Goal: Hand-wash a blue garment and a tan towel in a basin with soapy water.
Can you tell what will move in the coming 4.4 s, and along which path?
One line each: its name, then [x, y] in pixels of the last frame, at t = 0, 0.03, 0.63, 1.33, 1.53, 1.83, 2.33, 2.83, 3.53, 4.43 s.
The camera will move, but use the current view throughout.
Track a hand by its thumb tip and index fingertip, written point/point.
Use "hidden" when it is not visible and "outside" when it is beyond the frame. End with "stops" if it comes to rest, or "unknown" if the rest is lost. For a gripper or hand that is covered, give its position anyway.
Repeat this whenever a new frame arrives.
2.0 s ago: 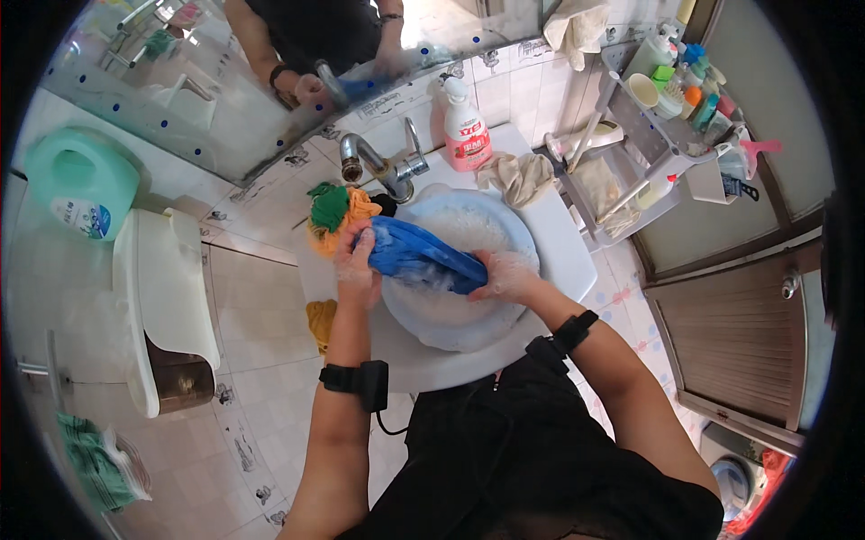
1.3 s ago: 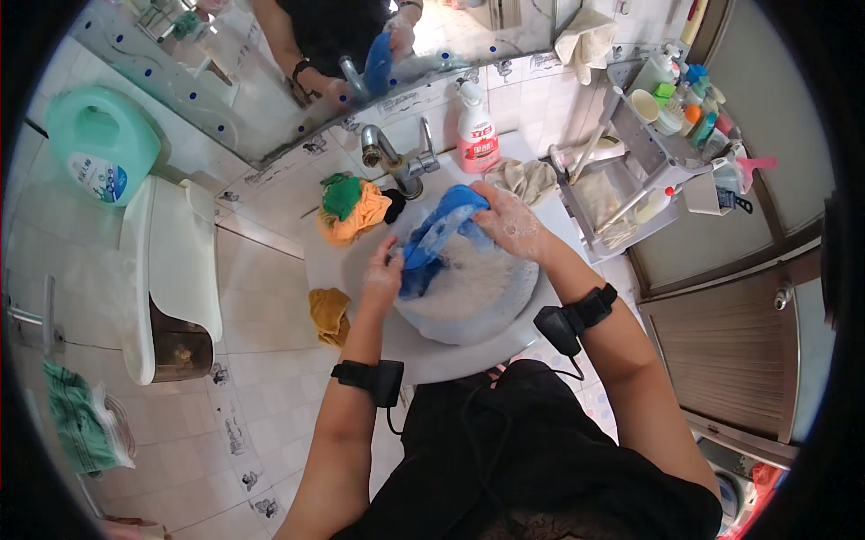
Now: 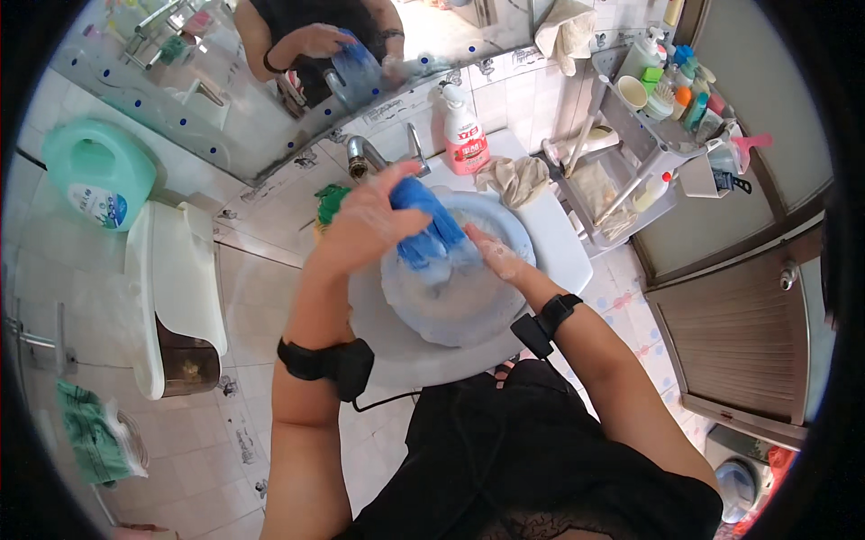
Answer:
blue garment: [431, 229] [430, 224] [450, 223] [469, 251] [474, 244] [456, 259] [465, 274] [467, 263] [457, 271] [449, 268]
left hand: [426, 223]/[421, 181] [423, 212]/[417, 171] [423, 178]/[409, 156] [468, 284]/[462, 253] [471, 282]/[472, 255] [426, 247]/[452, 240] [450, 243]/[451, 232] [426, 241]/[434, 216] [456, 250]/[452, 238] [411, 217]/[433, 207]
right hand: [469, 232]/[461, 232] [467, 231]/[459, 234] [473, 255]/[454, 257] [489, 231]/[459, 237] [479, 235]/[459, 242] [477, 251]/[444, 261] [447, 295]/[456, 273] [476, 271]/[465, 277] [453, 286]/[453, 298] [464, 284]/[448, 293]

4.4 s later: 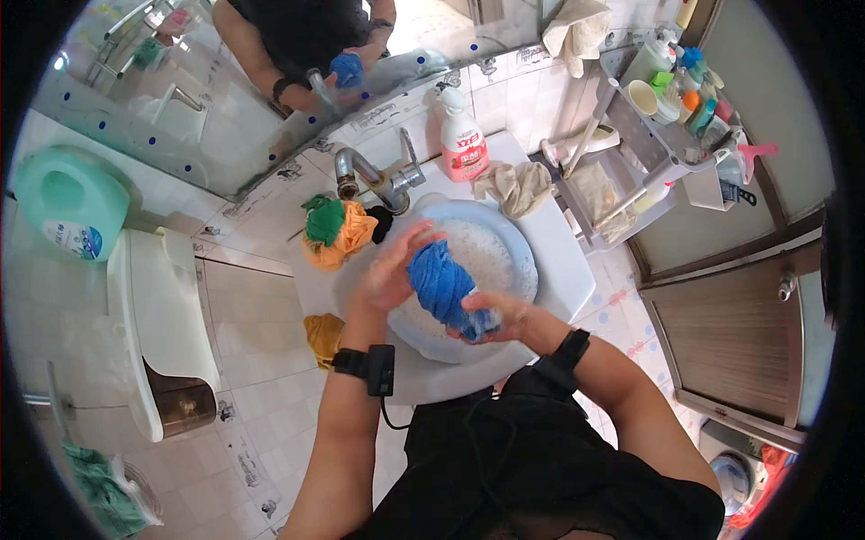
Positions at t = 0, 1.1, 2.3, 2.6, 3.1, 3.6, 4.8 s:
blue garment: [446, 288] [452, 275] [304, 269] [320, 268] [316, 276] stops
tan towel: [514, 186] [514, 186] [495, 187] [513, 184] [456, 257] hidden hidden
left hand: [405, 238]/[427, 221] [447, 241]/[440, 234] [315, 267]/[280, 267] [324, 279]/[289, 271] [447, 285]/[431, 243] [443, 290]/[448, 282] [448, 300]/[445, 283]
right hand: [462, 306]/[445, 311] [451, 304]/[467, 288] [513, 201]/[516, 177] [534, 197]/[537, 187] [491, 240]/[470, 231] [474, 283]/[473, 271] [465, 263]/[462, 269]

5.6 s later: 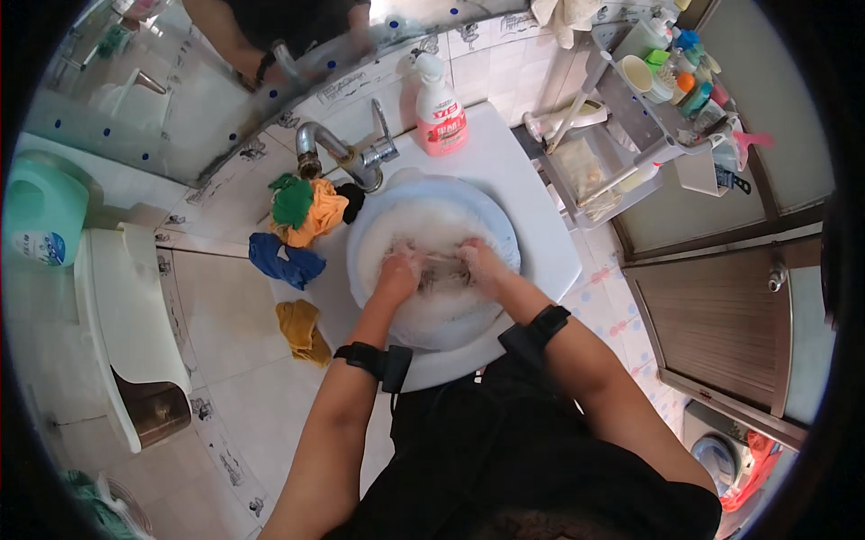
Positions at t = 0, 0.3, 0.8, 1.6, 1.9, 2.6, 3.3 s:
tan towel: [441, 269] [443, 265] [448, 259] [462, 262] [444, 248] [445, 265] [428, 265]
left hand: [417, 257]/[413, 251] [429, 277]/[429, 269] [453, 254]/[448, 244] [475, 264]/[472, 245] [437, 250]/[434, 238] [434, 281]/[432, 267] [415, 264]/[413, 252]
right hand: [454, 247]/[447, 248] [451, 251]/[451, 252] [451, 228]/[429, 229] [453, 238]/[433, 241] [446, 228]/[430, 225] [444, 241]/[436, 244] [439, 250]/[425, 251]

